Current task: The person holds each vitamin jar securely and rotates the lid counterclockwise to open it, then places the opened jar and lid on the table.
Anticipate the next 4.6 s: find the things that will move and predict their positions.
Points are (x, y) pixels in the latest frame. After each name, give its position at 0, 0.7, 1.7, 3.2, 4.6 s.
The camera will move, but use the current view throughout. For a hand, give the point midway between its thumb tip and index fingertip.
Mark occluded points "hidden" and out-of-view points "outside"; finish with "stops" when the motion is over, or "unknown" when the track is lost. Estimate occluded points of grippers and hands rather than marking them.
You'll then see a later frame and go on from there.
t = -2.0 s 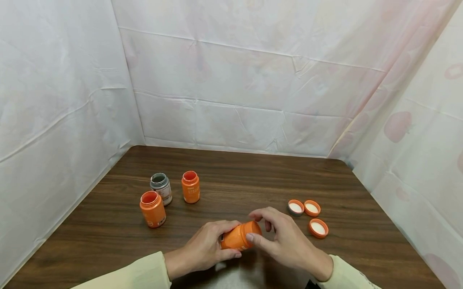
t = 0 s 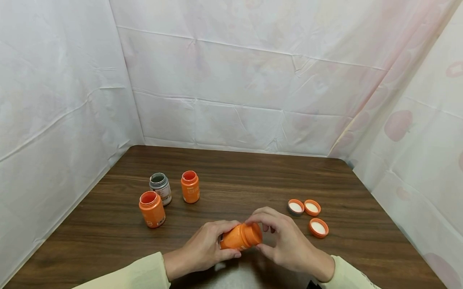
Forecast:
orange jar lid with white liner: (255, 233) (254, 231) (256, 232) (261, 230) (267, 226)
left hand: (243, 245) (243, 245) (243, 246) (243, 242) (239, 236)
right hand: (249, 238) (248, 229) (248, 236) (257, 235) (263, 230)

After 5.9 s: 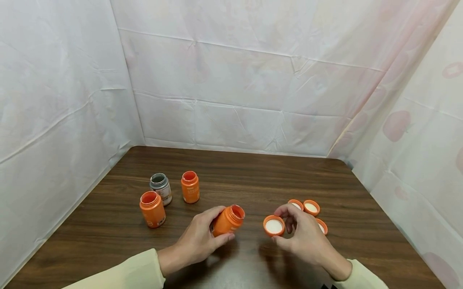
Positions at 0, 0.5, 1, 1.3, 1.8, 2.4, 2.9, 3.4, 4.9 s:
orange vitamin jar: (228, 221) (222, 216) (217, 212) (215, 211) (212, 211) (210, 210) (207, 209) (201, 205) (189, 205)
orange jar lid with white liner: (274, 226) (279, 223) (285, 221) (289, 220) (296, 218) (299, 222) (300, 225) (300, 226) hidden
left hand: (231, 226) (225, 220) (220, 217) (218, 216) (214, 215) (212, 214) (209, 212) (201, 206) (189, 206)
right hand: (275, 231) (279, 229) (285, 226) (289, 224) (296, 223) (300, 225) (303, 230) (300, 225) (270, 238)

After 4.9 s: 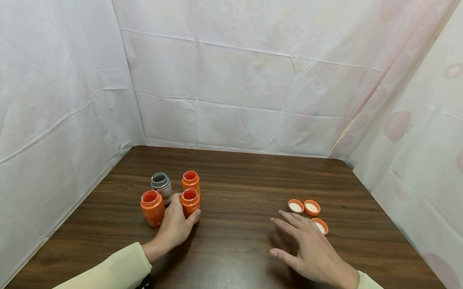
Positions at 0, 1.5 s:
right hand: (271, 238) (282, 225)

